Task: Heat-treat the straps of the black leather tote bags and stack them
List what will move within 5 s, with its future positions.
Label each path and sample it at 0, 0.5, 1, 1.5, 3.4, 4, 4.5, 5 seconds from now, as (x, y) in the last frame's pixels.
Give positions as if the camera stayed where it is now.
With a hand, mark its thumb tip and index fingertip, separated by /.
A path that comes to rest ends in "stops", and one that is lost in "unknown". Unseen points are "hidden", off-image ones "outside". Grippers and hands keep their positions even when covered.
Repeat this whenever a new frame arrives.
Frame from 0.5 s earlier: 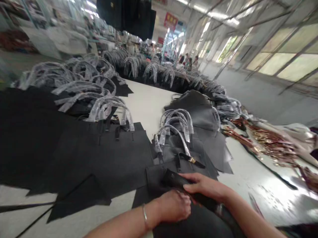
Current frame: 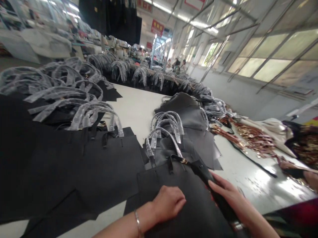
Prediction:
black handheld tool with hose: (210, 182) (208, 188) (209, 171) (206, 170) hidden hidden (220, 193) (244, 206)
black tote panel with buckle strap: (174, 198) (191, 187) (195, 179) (192, 178) (22, 192) (88, 147) hidden hidden
black tote panel with buckle strap: hidden hidden hidden hidden hidden (165, 169) (170, 177) (175, 185)
left hand: (184, 200)/(182, 202) (177, 158)/(181, 160) (178, 163)/(182, 162) (175, 173)/(179, 173) (128, 157)/(127, 145) (120, 135)/(119, 130) unknown
right hand: (208, 179)/(205, 170) (210, 189)/(205, 179) (206, 168)/(204, 161) (201, 163)/(199, 161) unknown

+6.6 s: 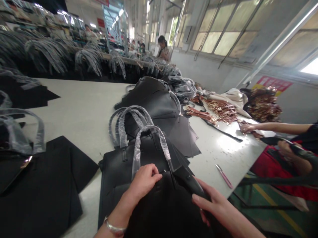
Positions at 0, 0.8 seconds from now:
black handheld tool with hose: (193, 186) (182, 191)
left hand: (159, 174)/(157, 177) (166, 169)/(162, 176)
right hand: (192, 194)/(189, 178) (182, 207)/(178, 185)

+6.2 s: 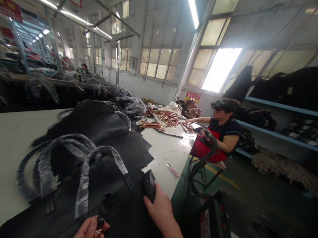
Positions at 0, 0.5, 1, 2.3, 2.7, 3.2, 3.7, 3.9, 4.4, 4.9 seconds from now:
black handheld tool with hose: (149, 186) (149, 187) (149, 189) (116, 213) (131, 221) (131, 219) (130, 224) (120, 226) (111, 220) (91, 233)
black tote panel with buckle strap: hidden hidden hidden (117, 237) outside outside outside outside outside outside
right hand: (148, 197)/(154, 185) (149, 200)/(155, 182) (149, 199)/(155, 183) (118, 236)/(113, 215) outside/(131, 212) outside/(128, 212) outside/(126, 215) outside/(119, 216) outside/(109, 218) outside

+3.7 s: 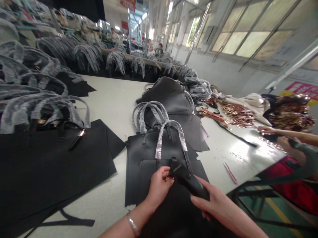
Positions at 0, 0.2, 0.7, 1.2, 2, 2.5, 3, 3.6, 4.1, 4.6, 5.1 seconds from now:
black handheld tool with hose: (191, 184) (184, 179) (180, 171) (169, 169) (149, 164) (146, 154) (151, 151) (228, 196) (216, 185) (197, 187) (185, 174)
black tote panel with buckle strap: (174, 198) (172, 199) (172, 194) (171, 190) (171, 185) (170, 183) (167, 183) (166, 173) (167, 176) (166, 177) (179, 181)
left hand: (174, 181)/(174, 171) (173, 181)/(175, 172) (183, 193)/(182, 177) (184, 193)/(182, 181) (183, 197)/(182, 175) (182, 190)/(182, 178) (179, 187)/(178, 175) (169, 160)/(170, 149) (160, 149)/(161, 140) (141, 153)/(136, 147) (155, 166)/(160, 165)
right hand: (191, 195)/(186, 176) (185, 191)/(182, 172) (179, 180)/(176, 169) (165, 174)/(168, 175) (146, 168)/(149, 169) (144, 159)/(144, 155) (150, 159)/(149, 149) (224, 200)/(222, 198) (210, 190)/(211, 177) (195, 197)/(196, 178) (183, 187)/(184, 168)

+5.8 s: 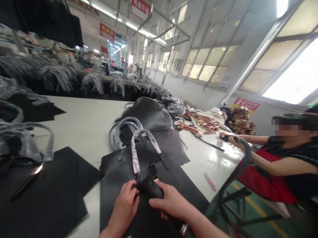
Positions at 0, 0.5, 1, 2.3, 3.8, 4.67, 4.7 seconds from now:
black handheld tool with hose: (153, 190) (194, 193) (211, 196) (195, 187) (174, 200) (163, 205) (164, 206)
black tote panel with buckle strap: (159, 198) (140, 190) (154, 191) (163, 215) (161, 228) stops
left hand: (137, 194)/(139, 195) (125, 170)/(127, 163) (161, 162)/(160, 161) (158, 203)/(160, 191) (151, 225)/(156, 213) outside outside
right hand: (154, 203)/(150, 190) (193, 204)/(194, 184) (212, 204)/(210, 193) (190, 184)/(191, 185) (169, 203)/(167, 194) (161, 214)/(157, 196) (163, 217)/(159, 198)

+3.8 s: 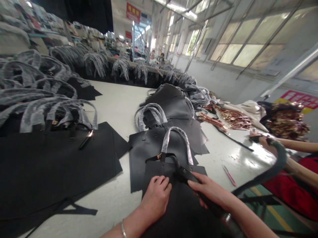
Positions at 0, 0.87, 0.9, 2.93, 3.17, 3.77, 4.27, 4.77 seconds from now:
black handheld tool with hose: (191, 180) (181, 181) (182, 182) hidden hidden hidden (205, 175) (213, 176)
black tote panel with buckle strap: (176, 198) (176, 199) (175, 199) (149, 176) (145, 175) (94, 180) (104, 145) (104, 145)
black tote panel with buckle strap: (144, 151) (144, 151) (144, 151) (144, 151) (144, 151) (144, 151) (167, 157) (176, 168)
left hand: (168, 192)/(173, 186) (171, 204)/(165, 208) (171, 205)/(165, 209) (103, 148)/(100, 145) (135, 156)/(126, 155) (92, 136)/(83, 135) (153, 138)/(148, 130) (160, 158)/(159, 144)
right hand: (187, 180)/(184, 174) (179, 186)/(175, 173) (182, 189)/(177, 175) unknown

